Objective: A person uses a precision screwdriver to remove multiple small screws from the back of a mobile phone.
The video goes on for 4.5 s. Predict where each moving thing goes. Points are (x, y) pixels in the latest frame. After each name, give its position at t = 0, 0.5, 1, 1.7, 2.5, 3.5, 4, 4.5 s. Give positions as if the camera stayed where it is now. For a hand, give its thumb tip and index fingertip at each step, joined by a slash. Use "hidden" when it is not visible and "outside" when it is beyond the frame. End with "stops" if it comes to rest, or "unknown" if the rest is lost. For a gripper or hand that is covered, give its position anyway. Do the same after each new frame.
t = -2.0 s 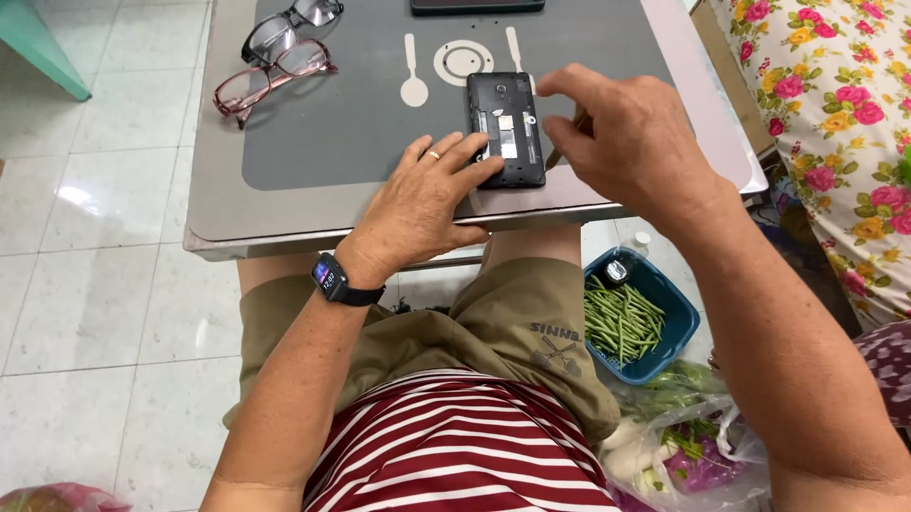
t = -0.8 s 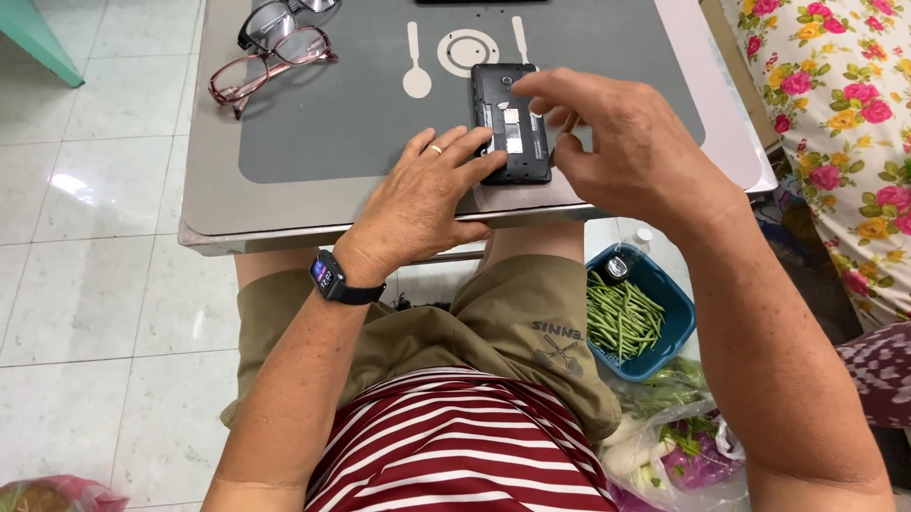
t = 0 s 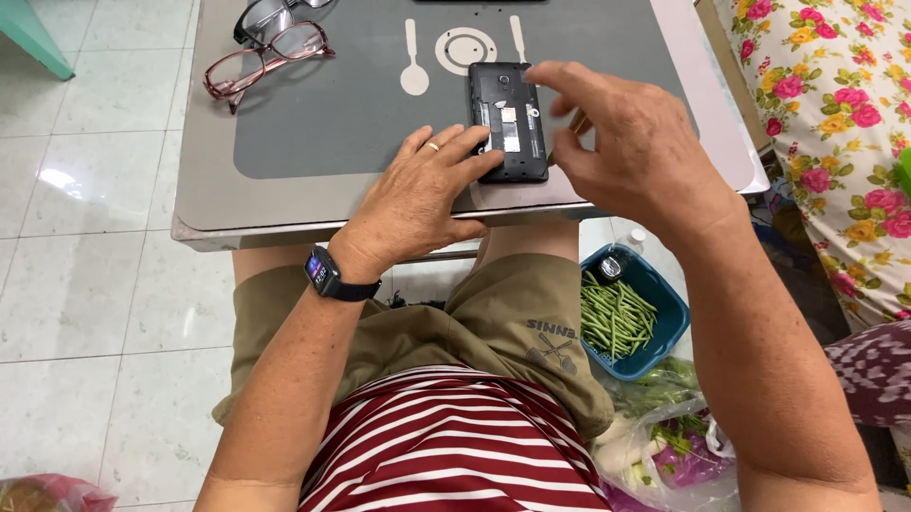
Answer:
gold precision screwdriver: (575, 127) (574, 130) (569, 144) (566, 146) (565, 146) (577, 122) (564, 148) (569, 147)
right hand: (563, 127)/(530, 77) (568, 127)/(531, 99) (565, 96)/(560, 98) (566, 100)/(556, 94) (559, 108)/(555, 88) (560, 129)/(538, 73) (560, 112)/(551, 89) (570, 99)/(558, 89)

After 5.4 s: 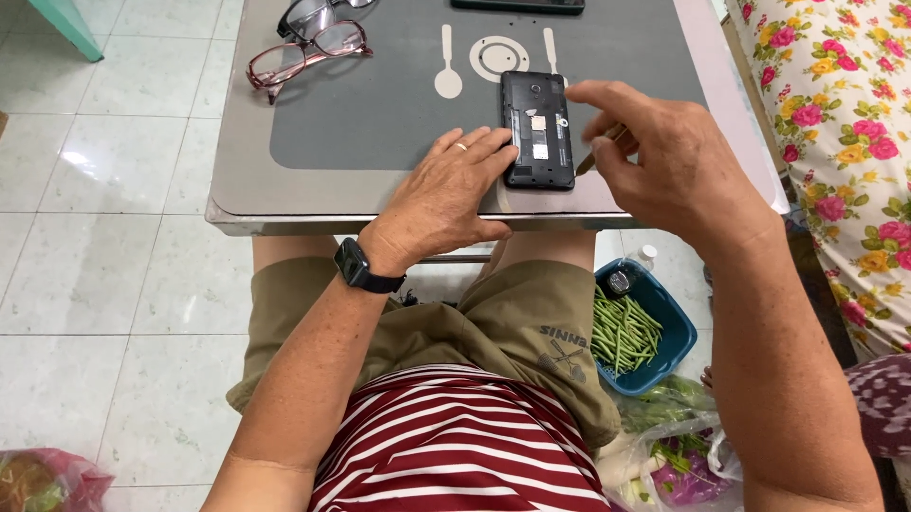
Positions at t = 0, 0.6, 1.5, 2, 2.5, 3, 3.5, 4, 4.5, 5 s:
gold precision screwdriver: (609, 138) (616, 132) (620, 133) (592, 156) (591, 157) (620, 132) (618, 133) (605, 150) (618, 134) (615, 140)
right hand: (609, 141)/(568, 93) (587, 133)/(583, 86) (611, 140)/(586, 80) (592, 121)/(588, 95) (598, 113)/(593, 92) (615, 122)/(585, 87) (606, 125)/(594, 75) (606, 114)/(600, 90) (597, 129)/(585, 87) (608, 127)/(593, 85)

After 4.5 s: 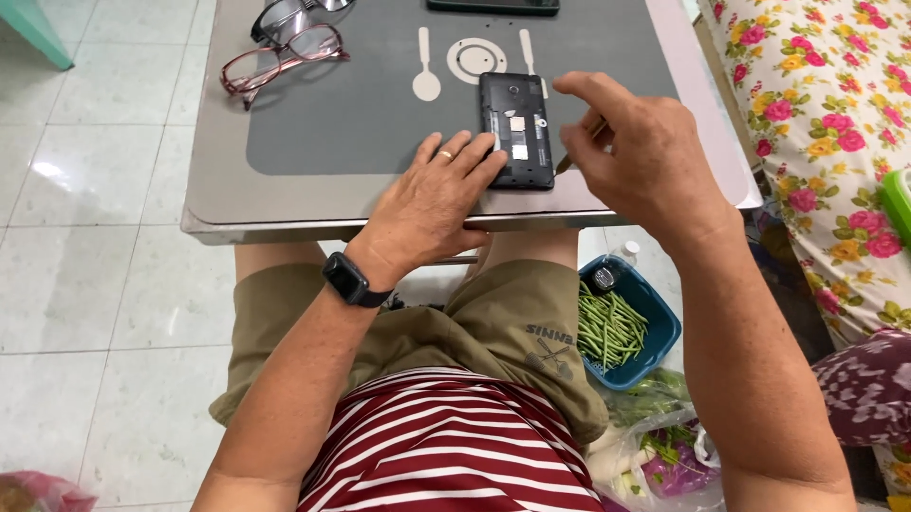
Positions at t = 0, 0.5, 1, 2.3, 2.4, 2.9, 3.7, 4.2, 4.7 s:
right hand: (572, 128)/(559, 86) (583, 126)/(566, 85) (585, 133)/(557, 94) (581, 138)/(555, 87) (581, 145)/(547, 94) (571, 132)/(552, 70) (584, 142)/(554, 85) (573, 135)/(553, 83) (571, 136)/(562, 73)

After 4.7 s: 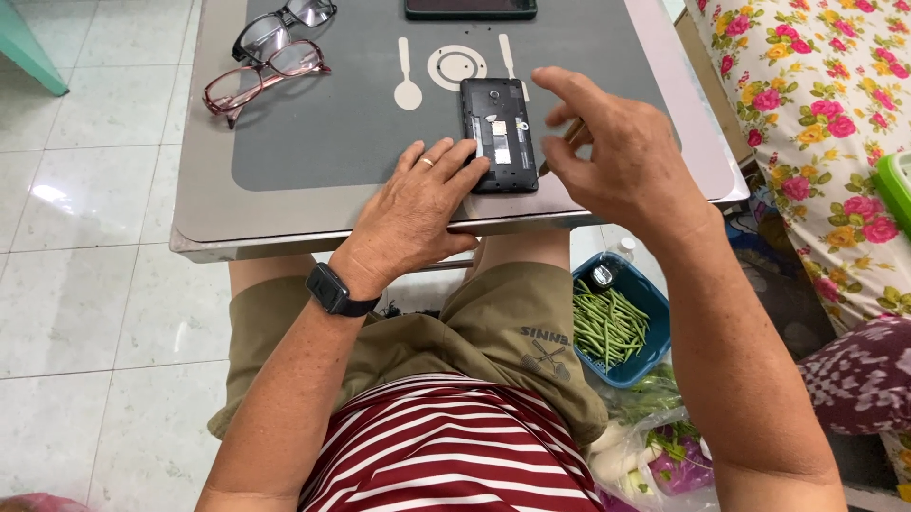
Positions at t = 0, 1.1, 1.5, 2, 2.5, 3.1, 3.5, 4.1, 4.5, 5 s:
gold precision screwdriver: (569, 135) (569, 136) (566, 141) (565, 140) (570, 149) (541, 145) (536, 123) (548, 173) (546, 169) (536, 159)
left hand: (473, 243)/(485, 166) (473, 244)/(485, 166) (470, 242)/(484, 165) (467, 247)/(478, 165) (479, 196)/(492, 153) (468, 160)/(473, 153) (454, 146)/(458, 151) (443, 137)/(436, 149) (444, 201)/(473, 136) (433, 244)/(473, 162)
right hand: (551, 138)/(537, 77) (559, 134)/(532, 92) (550, 134)/(530, 106) (557, 144)/(523, 91) (549, 149)/(542, 104) (571, 148)/(545, 127) (533, 164)/(536, 133) (573, 189)/(554, 160) (573, 179)/(547, 146) (577, 158)/(532, 136)

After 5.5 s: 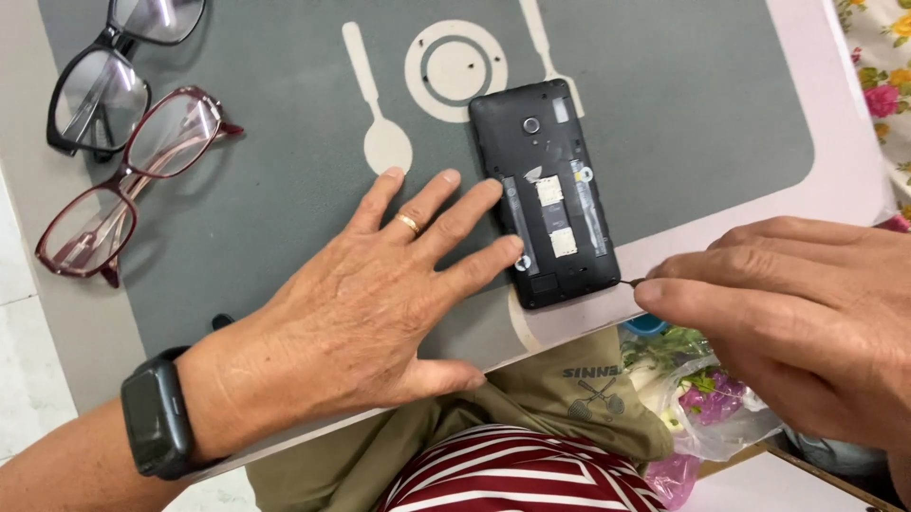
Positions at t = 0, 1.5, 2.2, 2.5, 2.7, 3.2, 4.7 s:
gold precision screwdriver: (636, 283) (653, 284) (640, 283) (647, 284) (641, 282) (644, 281) (658, 286)
right hand: (710, 307)/(647, 285) (704, 333)/(633, 287) (675, 334)/(644, 278) (672, 325)/(651, 256) (691, 337)/(651, 269) (678, 307)/(656, 259) (725, 259)/(676, 264)

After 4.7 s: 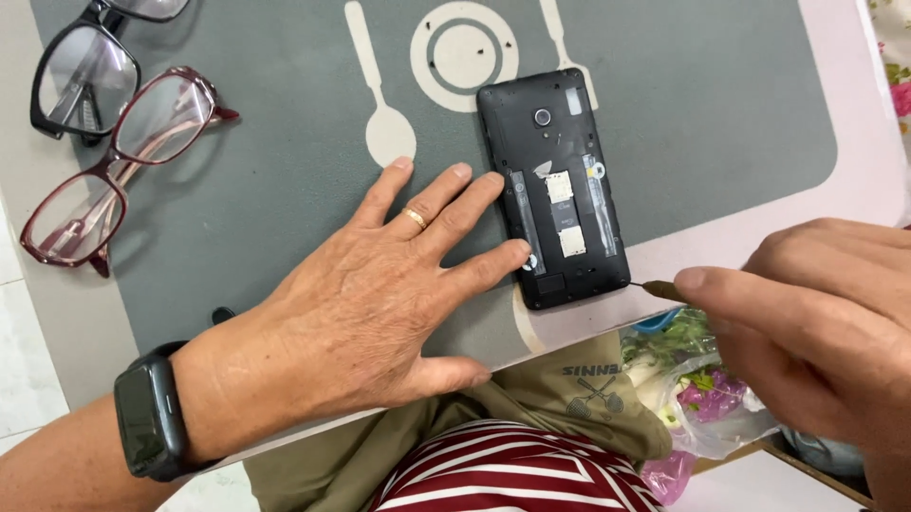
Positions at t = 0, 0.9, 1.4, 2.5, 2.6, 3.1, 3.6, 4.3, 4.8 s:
gold precision screwdriver: (663, 290) (663, 289) (661, 288) (672, 288) (672, 290) outside outside outside outside
left hand: (483, 383)/(522, 244) (484, 380)/(523, 241) (485, 381)/(526, 242) (485, 377)/(526, 241) (483, 379)/(525, 243) (497, 381)/(538, 253) (491, 381)/(542, 260) (479, 380)/(531, 257) (476, 374)/(532, 251)
right hand: (736, 265)/(683, 269) (698, 294)/(692, 274) (752, 297)/(675, 290) (689, 288)/(707, 278) (692, 295)/(705, 266) outside outside outside outside

